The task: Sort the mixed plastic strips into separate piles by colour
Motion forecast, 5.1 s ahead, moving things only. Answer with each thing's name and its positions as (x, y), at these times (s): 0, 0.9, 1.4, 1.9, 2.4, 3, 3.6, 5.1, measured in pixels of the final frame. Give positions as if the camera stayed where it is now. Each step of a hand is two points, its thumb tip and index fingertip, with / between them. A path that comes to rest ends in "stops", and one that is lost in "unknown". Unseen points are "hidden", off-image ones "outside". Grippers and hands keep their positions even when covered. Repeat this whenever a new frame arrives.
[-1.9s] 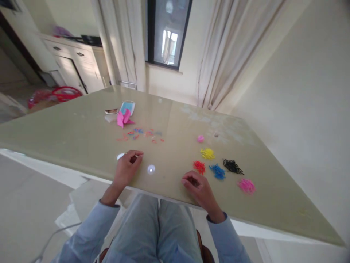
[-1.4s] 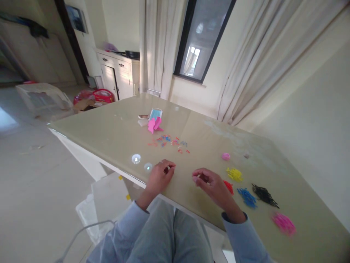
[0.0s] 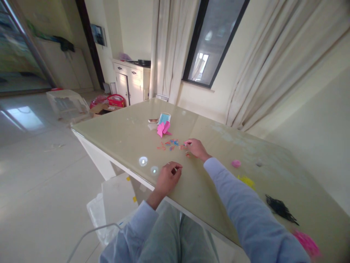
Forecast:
pink plastic strip: (184, 145) (269, 204) (305, 239) (316, 244) (329, 250) (322, 250) hidden hidden
left hand: (179, 169)/(182, 169) (180, 169)/(178, 167) (182, 170)/(178, 169) (195, 174)/(190, 171) (205, 178)/(199, 176) (204, 180)/(199, 176) (204, 179)/(200, 177) (166, 142)/(168, 138)
right hand: (186, 144)/(183, 145) (275, 206)/(275, 205) (311, 245)/(309, 243) (323, 248)/(317, 243) (341, 257)/(330, 248) (334, 255)/(325, 249) (331, 252)/(322, 247) (217, 201)/(215, 200)

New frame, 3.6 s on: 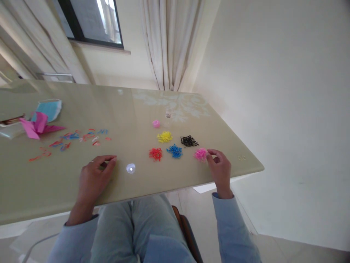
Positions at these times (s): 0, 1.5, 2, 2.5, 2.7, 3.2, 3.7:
left hand: (114, 159)/(115, 159) (45, 143)/(52, 135) (66, 134)/(71, 134) (66, 133)/(69, 136) (64, 134)/(68, 137) (65, 136)/(69, 140) (61, 144)/(69, 144)
right hand: (207, 153)/(206, 151) (129, 173)/(133, 171) (129, 171)/(132, 171) (125, 172)/(127, 174) stops

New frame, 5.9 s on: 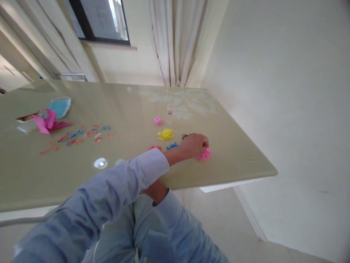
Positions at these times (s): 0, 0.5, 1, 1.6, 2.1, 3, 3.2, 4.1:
pale pink plastic strip: (98, 136) (98, 136) (98, 136) hidden hidden (86, 131) (58, 134) (193, 153)
left hand: (202, 148)/(206, 150) (201, 149)/(205, 150) (164, 149)/(167, 145) (86, 160)/(89, 160) (79, 159)/(84, 158) (74, 157)/(79, 156) (71, 157)/(76, 157) (87, 160)/(89, 157)

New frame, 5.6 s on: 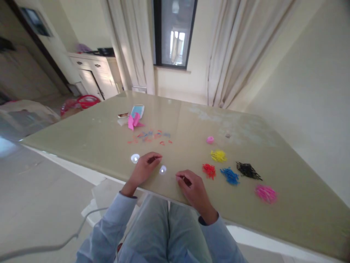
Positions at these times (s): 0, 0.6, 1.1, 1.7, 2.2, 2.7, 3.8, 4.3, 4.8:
pink plastic strip: hidden hidden hidden hidden (177, 152) (210, 167) (272, 189) hidden hidden
left hand: (161, 158)/(161, 159) (144, 137)/(148, 136) (150, 137)/(153, 137) (148, 137)/(151, 138) (179, 150)/(175, 153) (214, 165)/(208, 162) (264, 186)/(271, 187) (266, 184)/(271, 182) (246, 166)/(243, 163)

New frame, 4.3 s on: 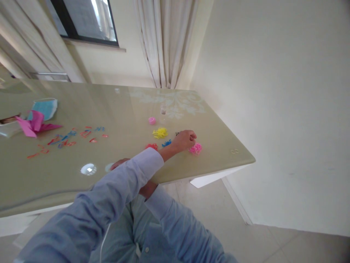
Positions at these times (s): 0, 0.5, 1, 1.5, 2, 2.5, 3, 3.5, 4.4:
red plastic strip: (93, 140) (93, 140) (93, 140) (93, 140) (94, 141) (90, 140) (56, 141) (73, 148) (152, 146)
left hand: (192, 143)/(196, 140) (167, 134)/(167, 133) (63, 167)/(68, 168) (70, 172)/(77, 171) (69, 170)/(76, 170) (69, 170)/(75, 170) stops

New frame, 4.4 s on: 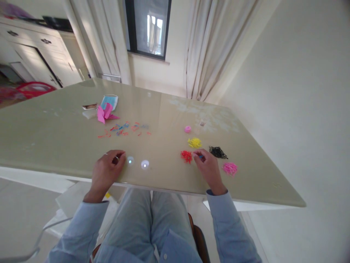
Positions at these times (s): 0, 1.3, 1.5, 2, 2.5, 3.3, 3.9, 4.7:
red plastic strip: hidden hidden hidden hidden (146, 142) (205, 156) (189, 154) hidden
left hand: (124, 155)/(124, 155) (120, 142)/(121, 136) (122, 140)/(124, 134) (123, 133)/(126, 134) (145, 140)/(143, 144) (202, 156)/(196, 152) (188, 151)/(189, 153) (156, 152)/(158, 150)
right hand: (195, 154)/(193, 155) (177, 169)/(176, 170) (178, 170)/(176, 170) (177, 170)/(177, 170) (178, 169)/(177, 170) stops

